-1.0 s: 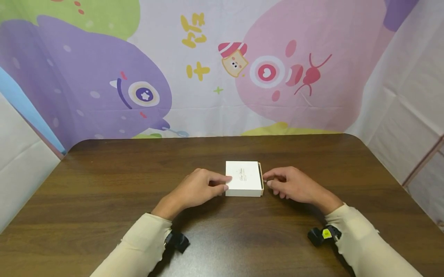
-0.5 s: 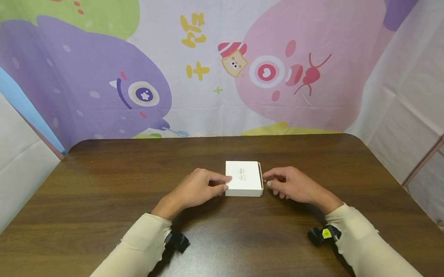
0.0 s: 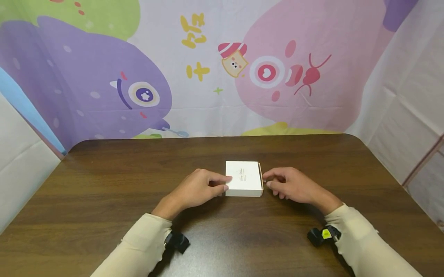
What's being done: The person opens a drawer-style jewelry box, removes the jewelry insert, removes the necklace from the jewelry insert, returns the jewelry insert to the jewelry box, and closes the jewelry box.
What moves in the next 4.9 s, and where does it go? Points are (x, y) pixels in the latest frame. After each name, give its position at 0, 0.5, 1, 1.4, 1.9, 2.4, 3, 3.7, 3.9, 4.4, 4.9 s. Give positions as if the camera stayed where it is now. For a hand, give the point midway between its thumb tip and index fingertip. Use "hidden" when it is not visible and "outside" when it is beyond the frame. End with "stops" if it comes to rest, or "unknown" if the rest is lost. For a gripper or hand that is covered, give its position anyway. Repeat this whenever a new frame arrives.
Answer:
left hand: (227, 182) (227, 182) (227, 182) (228, 182) (227, 182) (228, 183) (228, 182) (222, 173) (218, 172) (215, 167) (216, 156)
right hand: (261, 180) (260, 179) (259, 178) (260, 179) (259, 180) (261, 178) (264, 174) (266, 173) (265, 172) (264, 170) (258, 158)

